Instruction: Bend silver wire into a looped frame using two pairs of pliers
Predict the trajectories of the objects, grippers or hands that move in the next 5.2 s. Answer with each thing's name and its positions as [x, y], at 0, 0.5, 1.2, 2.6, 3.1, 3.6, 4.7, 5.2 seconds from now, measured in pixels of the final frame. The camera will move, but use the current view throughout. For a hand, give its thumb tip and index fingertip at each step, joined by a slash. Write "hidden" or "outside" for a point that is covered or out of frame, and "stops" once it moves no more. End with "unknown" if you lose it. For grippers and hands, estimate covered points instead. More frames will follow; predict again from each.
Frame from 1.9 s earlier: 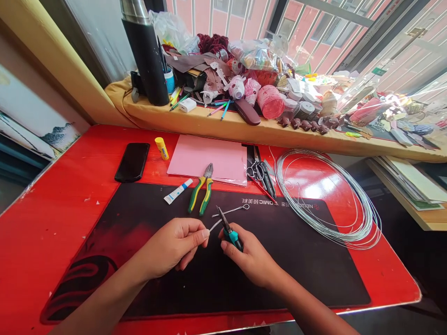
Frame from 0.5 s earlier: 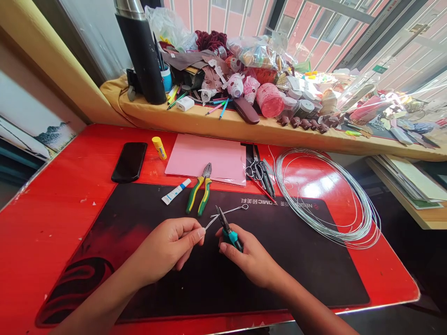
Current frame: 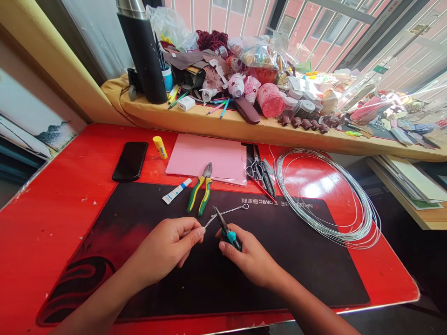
short folded silver wire piece: [207, 225] [207, 224] [205, 220] [208, 225] [212, 219] [210, 214] [212, 221] [212, 221]
left hand: [207, 229]/[199, 246] [207, 226]/[200, 243] [206, 217]/[194, 234] [207, 225]/[200, 240] [211, 218]/[204, 233] [209, 218]/[205, 229] [212, 224]/[207, 236] [212, 222]/[206, 236]
right hand: [219, 243]/[218, 241] [221, 241]/[226, 247] [227, 243]/[226, 245] [225, 249]/[223, 242] [223, 246]/[222, 242] [226, 242]/[226, 237] [222, 238]/[222, 237] [223, 235]/[228, 241]

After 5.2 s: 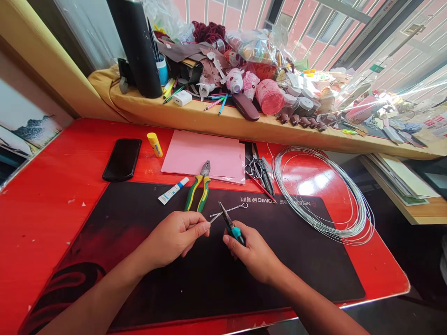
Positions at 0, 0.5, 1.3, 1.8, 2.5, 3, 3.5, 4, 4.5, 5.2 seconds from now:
short folded silver wire piece: [212, 221] [202, 220] [206, 217] [207, 218] [208, 220] [209, 221] [202, 218] stops
left hand: [212, 223]/[206, 237] [203, 218]/[191, 235] [205, 216]/[197, 235] unknown
right hand: [223, 236]/[228, 242] [224, 238]/[228, 243] [221, 238]/[217, 236] [220, 245]/[218, 240] [221, 241]/[219, 237] [222, 239]/[229, 247] [224, 241]/[228, 246] [227, 243]/[227, 245] [223, 242]/[227, 246] [226, 244]/[225, 245]

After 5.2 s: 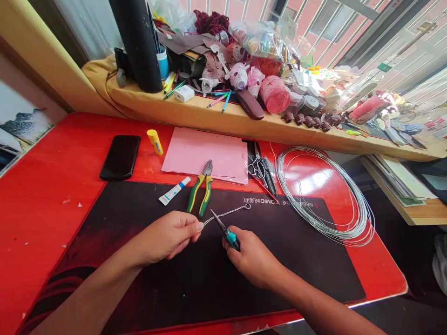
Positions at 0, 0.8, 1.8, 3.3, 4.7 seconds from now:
teal-handled needle-nose pliers: [230, 236] [238, 248] [231, 292] stops
short folded silver wire piece: [205, 223] [198, 222] [212, 211] [214, 215] [231, 210]
left hand: [207, 223]/[193, 242] [198, 223]/[189, 239] [212, 216]/[207, 223] [219, 220]/[217, 211] [241, 207]/[239, 207]
right hand: [229, 247]/[228, 248] [225, 248]/[225, 239] [227, 209]/[222, 206] [227, 219]/[225, 224] [227, 221]/[226, 224]

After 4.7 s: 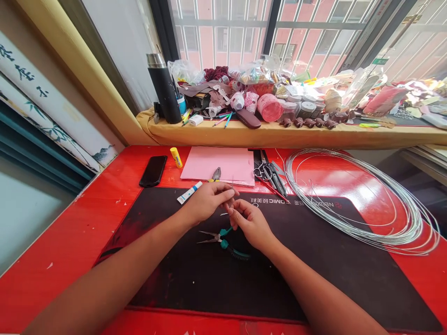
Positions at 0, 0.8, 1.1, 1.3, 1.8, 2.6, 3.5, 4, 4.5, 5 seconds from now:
short folded silver wire piece: [230, 199] [212, 208] [215, 205] [214, 204] [213, 206] [214, 205] [217, 205] [214, 203] stops
left hand: [237, 193]/[238, 197] [211, 218]/[213, 210] [216, 198]/[220, 202] [213, 196]/[217, 200] [212, 199]/[215, 203] [211, 199]/[213, 199] [212, 199]/[214, 201] [208, 198]/[210, 199] [207, 196]/[207, 196] [205, 194]/[207, 195]
right hand: [227, 208]/[229, 214] [221, 216]/[222, 223] [222, 214]/[224, 220] [224, 212]/[223, 219] [221, 215]/[223, 223] [225, 209]/[227, 220] [231, 206]/[229, 217] [227, 209]/[223, 217] [234, 201]/[226, 211] [227, 207]/[224, 214]

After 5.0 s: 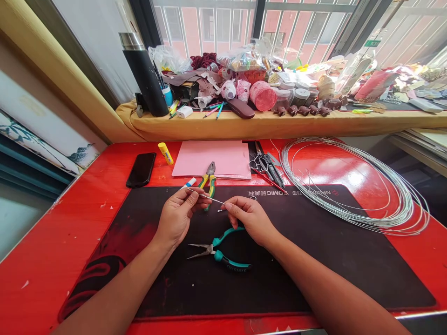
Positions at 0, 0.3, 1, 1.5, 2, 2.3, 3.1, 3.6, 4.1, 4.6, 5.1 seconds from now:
left hand: [200, 191]/[202, 192] [199, 191]/[200, 191] [211, 199]/[208, 198] [212, 199]/[207, 202] [212, 201]/[205, 203] [212, 200]/[206, 201] [213, 200]/[206, 202] [205, 194]/[199, 195] [211, 198]/[205, 198] [211, 200]/[209, 197] [218, 205]/[217, 201]
right hand: [225, 203]/[222, 210] [228, 199]/[223, 207] [222, 207]/[225, 215] [220, 214]/[223, 220] [219, 217]/[218, 223] [220, 218]/[217, 224] [219, 219]/[221, 224] [222, 207]/[218, 215] [220, 212]/[222, 220] stops

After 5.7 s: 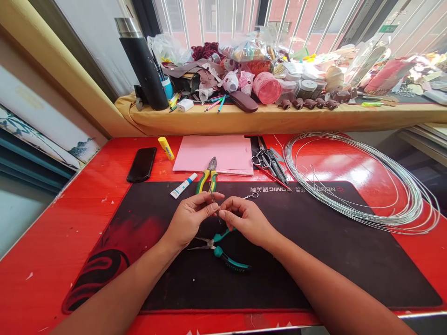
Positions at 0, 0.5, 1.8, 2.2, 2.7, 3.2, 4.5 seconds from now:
teal-handled needle-nose pliers: [216, 246] [216, 246] [216, 246] [216, 246] [220, 247] [226, 208] [219, 213]
short folded silver wire piece: [216, 207] [218, 208] [226, 212] [196, 180] [186, 175] [188, 175] [205, 182]
left hand: [220, 204]/[222, 196] [222, 204]/[225, 195] [231, 218]/[229, 227] [202, 186]/[205, 190] [192, 180]/[198, 184] [194, 181]/[200, 179] [210, 189]/[211, 189]
right hand: [218, 211]/[221, 216] [217, 213]/[222, 217] [229, 197]/[231, 202] [207, 251]/[204, 220] [220, 259]/[210, 246] [230, 202]/[223, 203] [223, 205]/[211, 211]

